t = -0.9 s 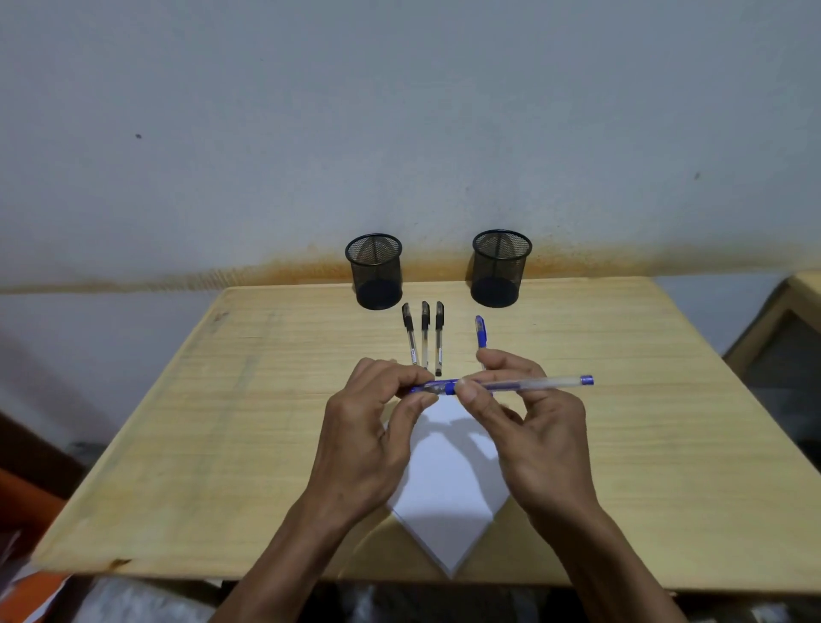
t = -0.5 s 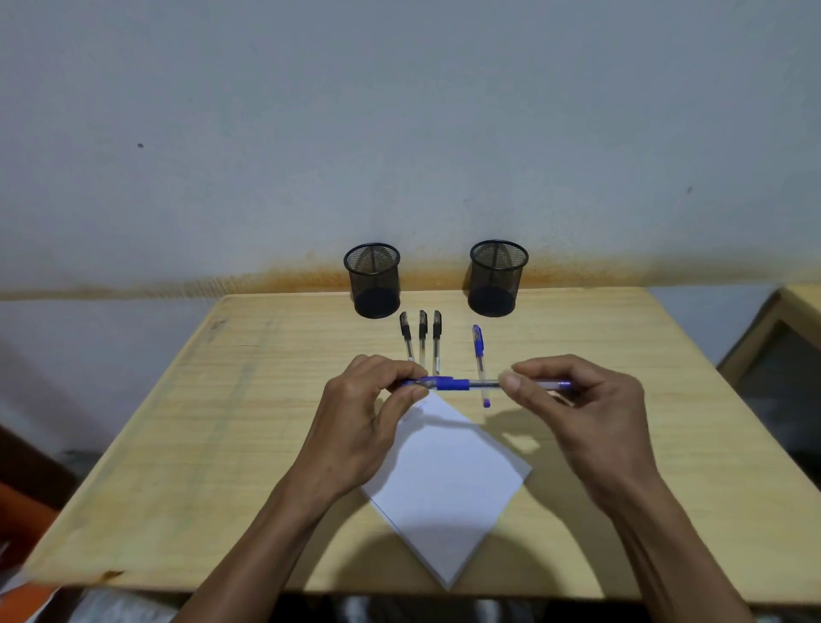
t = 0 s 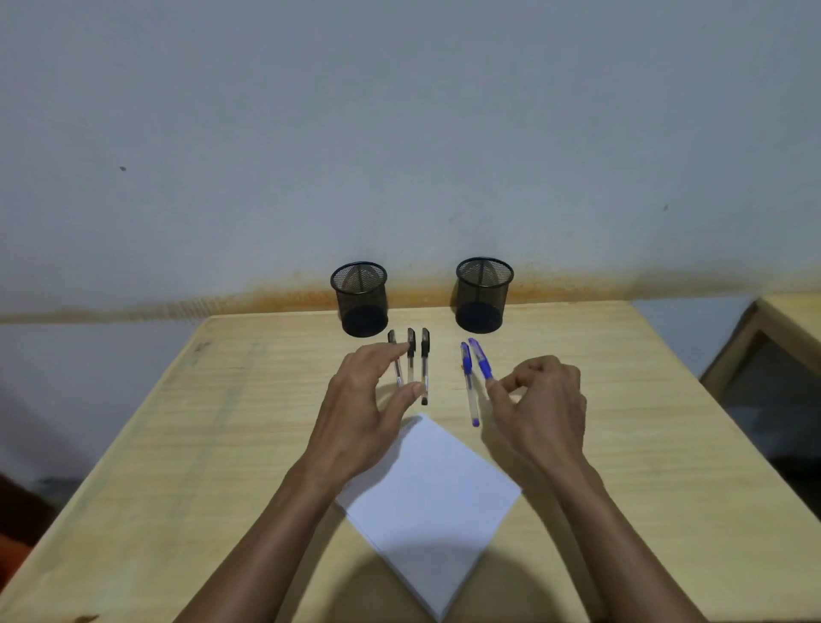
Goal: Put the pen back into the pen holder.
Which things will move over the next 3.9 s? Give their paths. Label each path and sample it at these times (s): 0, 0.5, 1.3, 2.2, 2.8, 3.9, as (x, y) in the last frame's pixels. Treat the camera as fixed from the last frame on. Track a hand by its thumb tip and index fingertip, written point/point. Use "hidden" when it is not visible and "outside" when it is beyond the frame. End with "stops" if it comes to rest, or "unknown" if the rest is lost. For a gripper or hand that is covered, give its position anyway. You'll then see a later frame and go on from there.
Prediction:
blue capped pen: (491, 382) (486, 382) (481, 362) (504, 250) (490, 280) (490, 281)
blue capped pen: (471, 384) (471, 384) (478, 359) (500, 243) (486, 276) (488, 285)
bunch of three black pens: (412, 366) (412, 366) (418, 350) (332, 237) (345, 273) (361, 279)
left hand: (419, 385)/(408, 345) (408, 376)/(381, 346) (424, 370)/(409, 354) (334, 220)/(350, 225) (357, 256)/(353, 253) (379, 245)/(335, 235)
right hand: (493, 382)/(498, 398) (484, 359)/(502, 368) (475, 373)/(481, 357) (503, 220)/(478, 233) (477, 257)/(487, 248) (472, 258)/(525, 234)

